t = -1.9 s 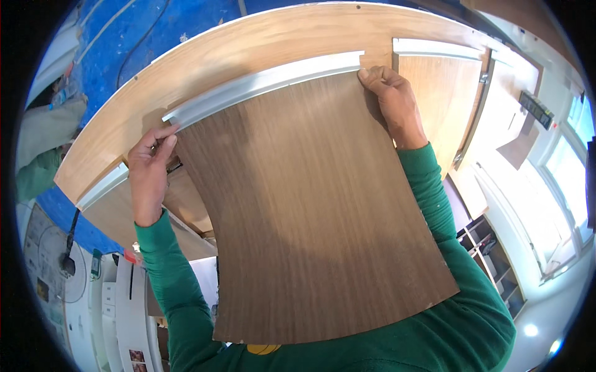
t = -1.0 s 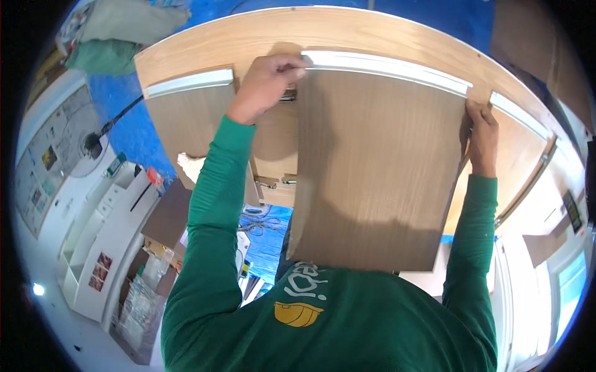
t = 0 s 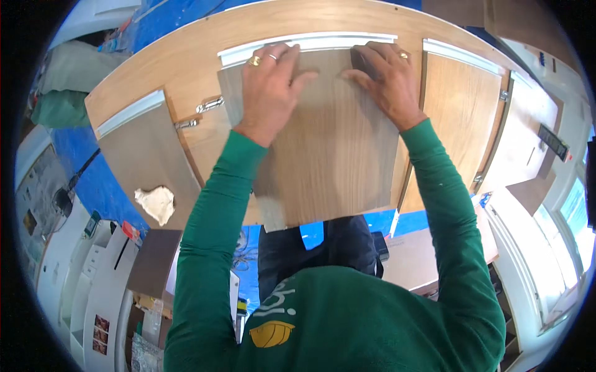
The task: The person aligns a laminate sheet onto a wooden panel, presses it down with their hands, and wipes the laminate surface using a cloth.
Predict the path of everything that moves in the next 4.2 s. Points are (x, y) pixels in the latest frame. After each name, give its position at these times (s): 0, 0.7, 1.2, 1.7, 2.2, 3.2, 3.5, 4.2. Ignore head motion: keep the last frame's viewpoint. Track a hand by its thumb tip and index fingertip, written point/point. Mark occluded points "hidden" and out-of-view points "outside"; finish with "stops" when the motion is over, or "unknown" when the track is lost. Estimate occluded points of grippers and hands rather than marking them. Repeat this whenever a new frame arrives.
left hand: (308, 71)/(295, 50) (319, 53)/(304, 55) (306, 84)/(307, 63) (310, 104)/(301, 70) (306, 109)/(299, 73) unknown
right hand: (348, 71)/(362, 56) (328, 92)/(344, 63) (322, 107)/(346, 72) (360, 82)/(394, 69) (390, 73)/(389, 76) (395, 75)/(389, 80) (398, 76)/(392, 82) (322, 119)/(338, 78)

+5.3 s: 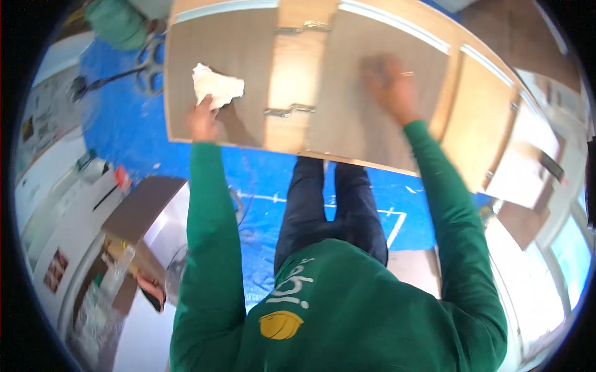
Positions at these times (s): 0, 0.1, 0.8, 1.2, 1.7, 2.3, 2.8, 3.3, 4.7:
crumpled white cloth: (215, 87) (262, 84) (417, 103) (442, 61) (434, 50) (420, 43) (406, 47) (331, 46) (349, 143)
left hand: (210, 94)/(210, 95) (257, 99)/(252, 93) (370, 130)/(375, 104) (370, 132)/(375, 106) (369, 133)/(374, 107) (375, 132)/(379, 106) (375, 131)/(379, 106) (377, 130)/(380, 106) (306, 145)/(304, 137)
right hand: (369, 75)/(381, 57) (335, 93)/(344, 76) (407, 111)/(413, 112) (440, 68)/(444, 64) (430, 63)/(431, 51) (423, 57)/(419, 47) (410, 64)/(405, 54) (345, 62)/(334, 54) (347, 162)/(347, 152)

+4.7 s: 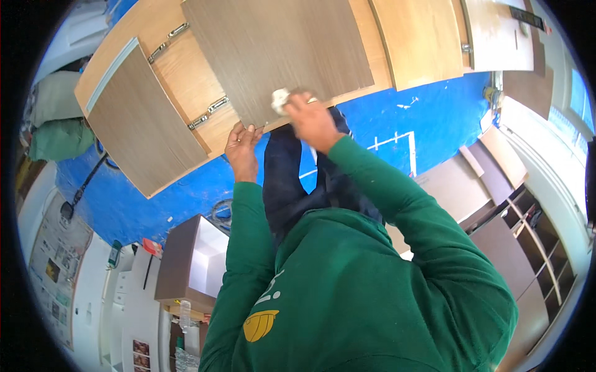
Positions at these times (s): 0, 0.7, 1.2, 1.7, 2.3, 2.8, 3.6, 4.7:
crumpled white cloth: (282, 101) (358, 72) (357, 49) outside (303, 104) (301, 100) (305, 89) outside
left hand: (251, 128)/(247, 122) (244, 125)/(225, 121) (285, 67)/(264, 39) (287, 75)/(266, 47) (285, 60)/(273, 38) (252, 87)/(257, 36) (246, 84)/(258, 38) (256, 107)/(254, 46)
right hand: (296, 120)/(289, 110) (350, 77)/(358, 73) (350, 62)/(356, 52) outside (327, 107)/(313, 106) (325, 102)/(310, 102) (318, 102)/(311, 94) (327, 6)/outside

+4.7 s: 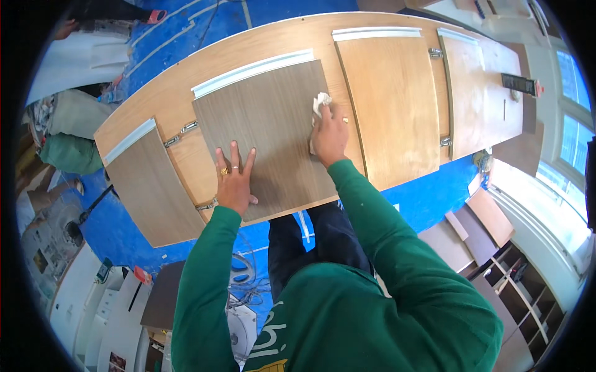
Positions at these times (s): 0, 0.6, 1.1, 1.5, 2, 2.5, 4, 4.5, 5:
crumpled white cloth: (321, 106) (265, 79) (209, 91) (218, 88) (205, 92) (245, 175) (243, 207) (268, 198) (339, 180)
left hand: (252, 202)/(253, 150) (261, 195)/(260, 146) (259, 172)/(265, 147) (269, 171)/(268, 144) (264, 209)/(265, 208) (266, 202)/(266, 201) (249, 207)/(252, 199) (252, 210)/(237, 207) (284, 167)/(261, 150)
right hand: (318, 115)/(320, 107) (274, 91)/(267, 81) (221, 105)/(212, 97) (230, 100)/(221, 91) (203, 96)/(199, 85) (259, 179)/(245, 176) (262, 208)/(254, 207) (287, 206)/(275, 201) (335, 188)/(340, 180)

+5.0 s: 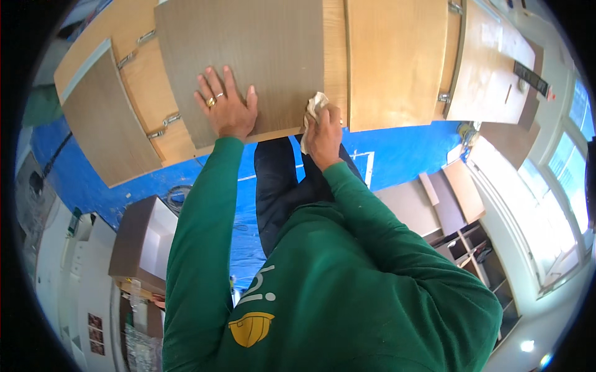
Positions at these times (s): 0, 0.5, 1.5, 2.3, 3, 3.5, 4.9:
crumpled white cloth: (316, 109) (310, 22) outside (154, 9) (210, 12) (339, 111) (249, 104)
left hand: (251, 87)/(225, 66) (251, 90)/(224, 69) (258, 90)/(231, 67) (257, 92)/(231, 70) (242, 91)/(228, 72) (236, 90)/(214, 71) (204, 125)/(202, 130)
right hand: (310, 117)/(317, 108) (312, 44)/(310, 26) (321, 7)/outside (179, 8)/(173, 5) (224, 28)/(209, 19) (338, 125)/(339, 114) (265, 110)/(257, 105)

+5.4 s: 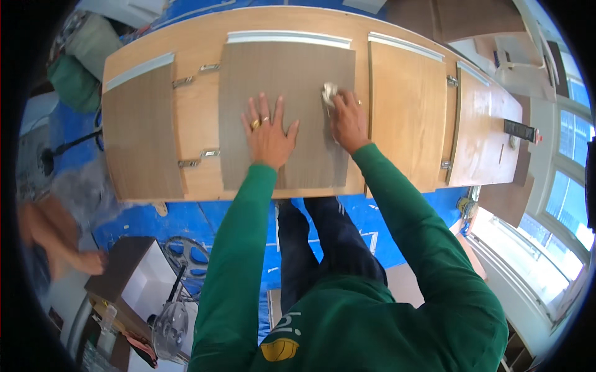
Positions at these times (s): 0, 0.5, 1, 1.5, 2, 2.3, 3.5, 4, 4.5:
crumpled white cloth: (330, 96) (343, 63) (305, 35) (342, 42) (239, 34) (329, 61) (330, 190) (330, 190) hidden
left hand: (295, 122)/(279, 95) (297, 129)/(281, 104) (297, 130)/(280, 105) (300, 133)/(283, 110) (293, 133)/(276, 106) (286, 128)/(275, 106) (273, 242)/(262, 249) (333, 219)/(326, 218) outside
right hand: (336, 111)/(332, 99) (342, 89)/(343, 74) (305, 60)/(303, 47) (345, 62)/(340, 48) (248, 61)/(243, 57) (329, 88)/(327, 76) (376, 265)/(378, 267) (429, 223)/(428, 221) (406, 280)/(403, 281)

